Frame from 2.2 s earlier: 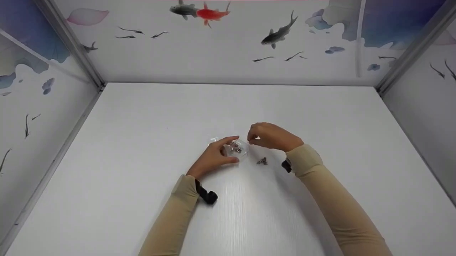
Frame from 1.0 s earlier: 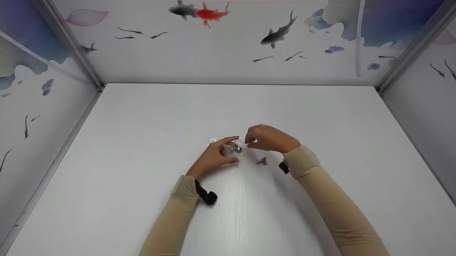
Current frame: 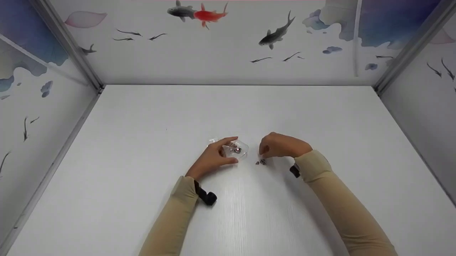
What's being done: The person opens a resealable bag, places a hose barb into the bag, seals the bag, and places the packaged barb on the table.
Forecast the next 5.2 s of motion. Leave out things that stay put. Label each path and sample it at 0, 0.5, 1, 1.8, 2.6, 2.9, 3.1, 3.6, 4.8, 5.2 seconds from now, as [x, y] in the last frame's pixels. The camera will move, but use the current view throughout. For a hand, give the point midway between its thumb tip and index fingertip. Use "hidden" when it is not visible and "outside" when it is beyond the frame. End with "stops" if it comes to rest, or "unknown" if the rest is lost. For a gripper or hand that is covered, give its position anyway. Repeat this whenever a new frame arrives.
small metal hose barb: [263, 160] [263, 160] [262, 160] [261, 155] [254, 149] [249, 147] [246, 147] hidden hidden hidden
right hand: [265, 158] [265, 159] [265, 161] [266, 158] [259, 149] [253, 149] [251, 148] [249, 148] [260, 164] [261, 164]

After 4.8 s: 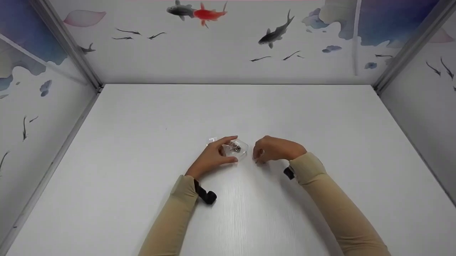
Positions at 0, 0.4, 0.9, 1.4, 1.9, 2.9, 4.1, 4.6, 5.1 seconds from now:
small metal hose barb: [256, 162] [256, 162] [256, 162] [253, 156] [249, 150] hidden hidden hidden hidden
right hand: [260, 163] [260, 163] [260, 161] [258, 157] [254, 152] [250, 148] [261, 160] stops

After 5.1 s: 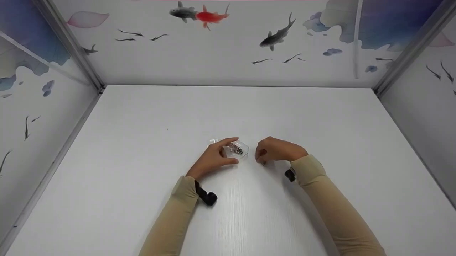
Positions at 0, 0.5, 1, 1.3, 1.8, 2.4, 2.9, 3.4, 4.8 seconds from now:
small metal hose barb: [259, 162] [257, 160] [254, 154] [251, 151] [246, 149] [241, 148] hidden hidden hidden
right hand: [261, 162] [260, 159] [258, 154] [255, 152] [250, 150] [246, 150] [254, 151] [266, 159] [268, 162]

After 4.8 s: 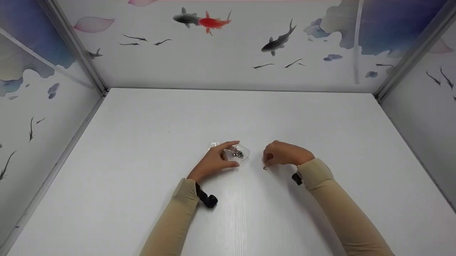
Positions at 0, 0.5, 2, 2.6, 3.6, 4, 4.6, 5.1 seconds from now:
right hand: [269, 166] [267, 161] [249, 152] [259, 159] [268, 172] [268, 170] [267, 169] [265, 163]

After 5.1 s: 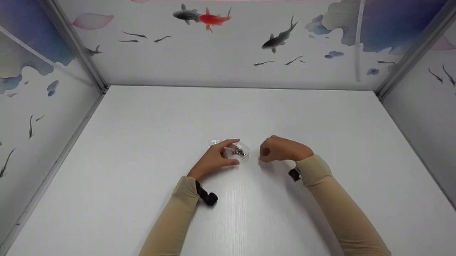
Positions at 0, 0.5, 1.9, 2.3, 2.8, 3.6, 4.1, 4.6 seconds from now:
small metal hose barb: [260, 160] [252, 154] [245, 152] hidden hidden hidden hidden hidden
left hand: [242, 152] [242, 152] [242, 151] [241, 144] [240, 141] [243, 146] [239, 140] [239, 136]
right hand: [265, 161] [256, 155] [249, 153] [248, 149] [250, 161] [245, 165] [250, 159] [263, 140]

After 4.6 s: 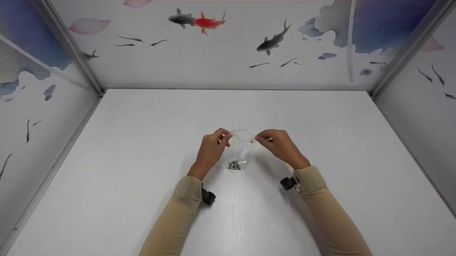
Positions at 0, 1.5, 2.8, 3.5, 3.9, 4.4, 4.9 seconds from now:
clear resealable plastic bag: [237, 151] [248, 150] stops
left hand: [235, 137] [239, 135] [244, 137] [245, 138] [247, 139] stops
right hand: [258, 140] [267, 137] [262, 139] [260, 140] [259, 141] [257, 141] [254, 140]

